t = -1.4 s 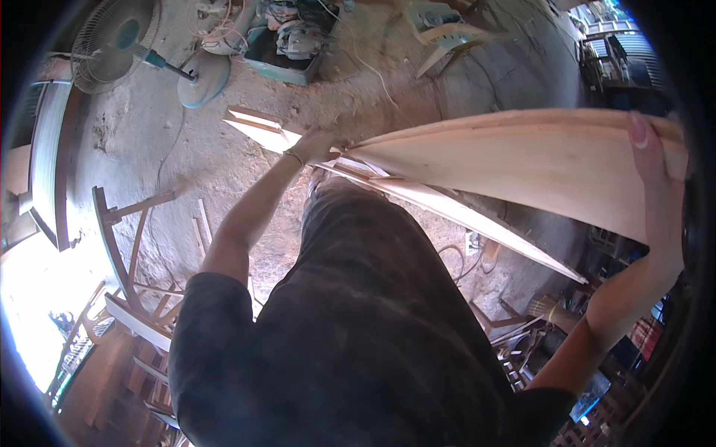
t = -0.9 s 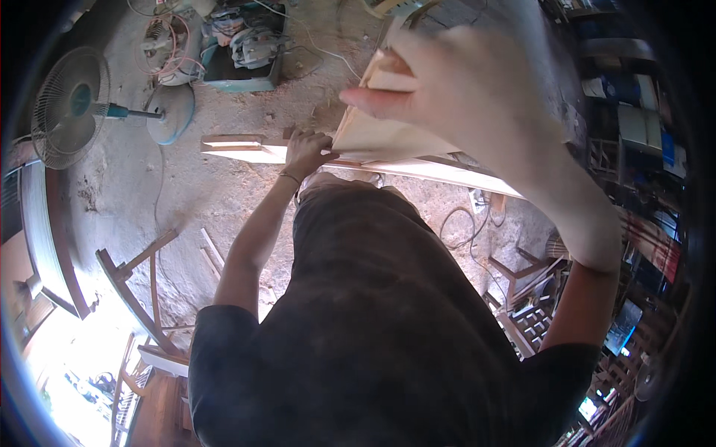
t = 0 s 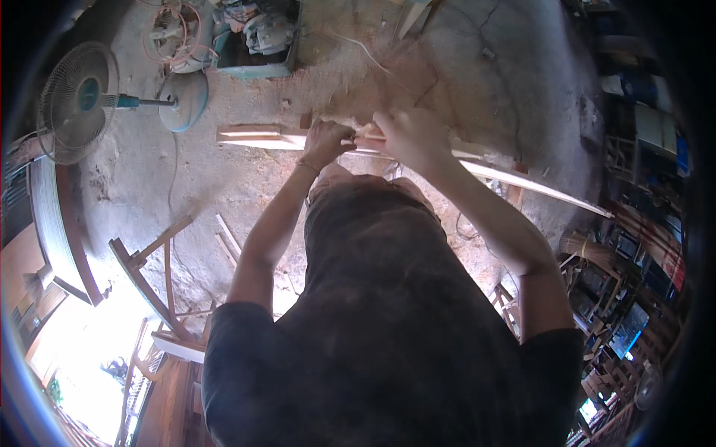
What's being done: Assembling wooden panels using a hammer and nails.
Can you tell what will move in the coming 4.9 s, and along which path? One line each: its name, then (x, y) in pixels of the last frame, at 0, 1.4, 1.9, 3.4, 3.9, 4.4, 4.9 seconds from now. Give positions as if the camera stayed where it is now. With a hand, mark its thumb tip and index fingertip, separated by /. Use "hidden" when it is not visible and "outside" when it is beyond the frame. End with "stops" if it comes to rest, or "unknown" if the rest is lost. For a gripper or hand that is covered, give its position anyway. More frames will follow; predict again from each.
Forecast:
claw hammer with red handle: hidden hidden hidden (449, 257) (400, 180) (411, 172) (403, 168)
left hand: (353, 147)/(350, 137) (351, 145)/(342, 130) (325, 149)/(317, 117) (350, 138)/(352, 94) (353, 145)/(355, 118) (355, 144)/(355, 128) (351, 144)/(350, 127)
right hand: (360, 145)/(388, 130) (370, 160)/(389, 138) (399, 314)/(397, 316) (429, 285)/(434, 284) (393, 208)/(401, 210) (400, 206)/(401, 210) (403, 212)/(407, 211)

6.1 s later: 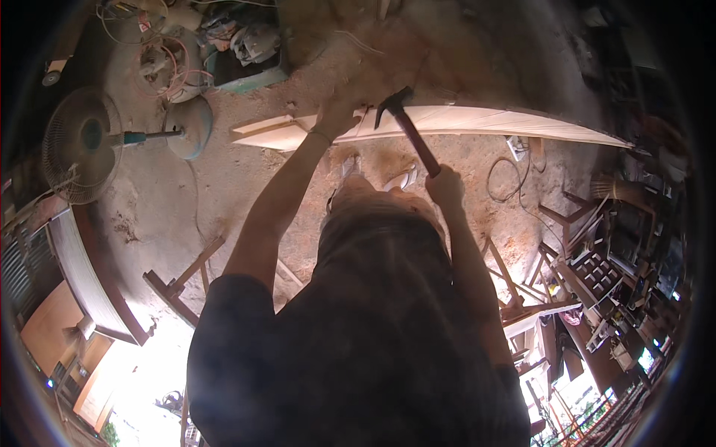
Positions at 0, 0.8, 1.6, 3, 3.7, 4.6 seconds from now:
claw hammer with red handle: (416, 141) (444, 163) (345, 188) (315, 172) (356, 156) (348, 157)
left hand: (359, 117)/(362, 98) (380, 116)/(376, 100) (355, 106)/(347, 97) (365, 105)/(363, 94) stops
right hand: (431, 174)/(435, 174) (430, 203)/(437, 207) (339, 209)/(349, 205) (318, 188)/(320, 177) (351, 172)/(355, 166) (341, 150)/(335, 152)

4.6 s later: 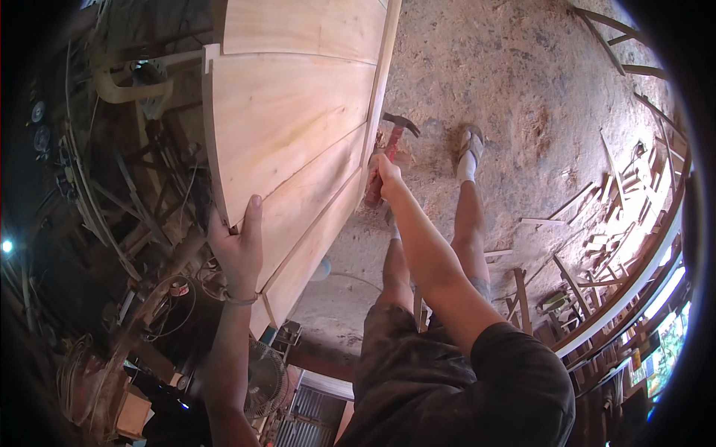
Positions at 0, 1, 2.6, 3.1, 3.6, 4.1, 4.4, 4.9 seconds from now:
claw hammer with red handle: (389, 151) (437, 62) (177, 73) (414, 97) (377, 110) (374, 72) (326, 24) (287, 43)
left hand: (255, 198)/(243, 190) (268, 184)/(261, 176) (295, 183)/(290, 172) (278, 165)/(263, 150) (278, 165)/(264, 151) (266, 173)/(250, 158) (273, 171)/(260, 155) (267, 174)/(255, 160)
right hand: (374, 157)/(374, 167) (499, 181)/(521, 149) (185, 42)/(187, 44) (444, 57)/(437, 42) (380, 90)/(377, 85) (481, 97)/(511, 69) (415, 40)/(452, 20) (379, 45)/(406, 23)

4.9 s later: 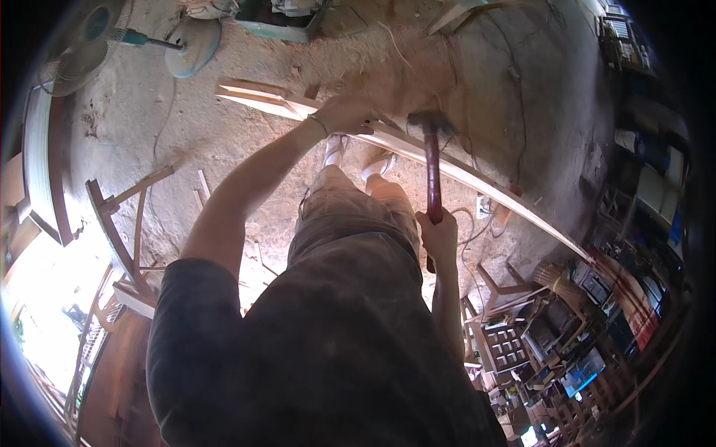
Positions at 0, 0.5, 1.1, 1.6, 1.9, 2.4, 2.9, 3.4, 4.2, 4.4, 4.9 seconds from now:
claw hammer with red handle: (433, 184) (444, 174) (453, 186) (432, 268) (417, 270) (398, 292) (364, 312) (363, 305) (361, 318) (358, 318) (348, 308)
thin wooden strip: hidden hidden hidden hidden hidden hidden (427, 161) (406, 160) (393, 158) (412, 192) (408, 188)
left hand: (375, 133)/(380, 121) (369, 136)/(373, 122) (365, 134)/(369, 119) (363, 134)/(368, 118) (385, 135)/(389, 118) (416, 192)/(426, 183) (415, 174)/(423, 165) (408, 178)/(409, 177) (395, 181)/(395, 180) (408, 225)/(409, 224) (388, 199)/(392, 196)
right hand: (424, 216)/(427, 221) (424, 216)/(427, 223) (431, 218)/(436, 225) (423, 260)/(424, 264) (416, 269)/(416, 268) (397, 294)/(388, 295) (363, 295)/(356, 294) (361, 289)/(353, 290) (358, 302)/(348, 305) (359, 309)/(349, 311) (346, 307)/(340, 311)

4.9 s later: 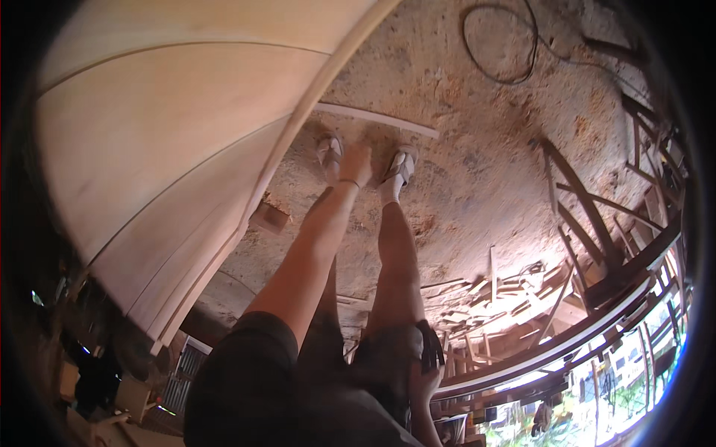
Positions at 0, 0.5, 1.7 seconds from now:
claw hammer with red handle: (428, 352) (436, 370) hidden
thin wooden strip: (367, 115) (367, 122) outside
left hand: (367, 160)/(369, 149) (377, 120)/(381, 117) (122, 419)/(136, 414)

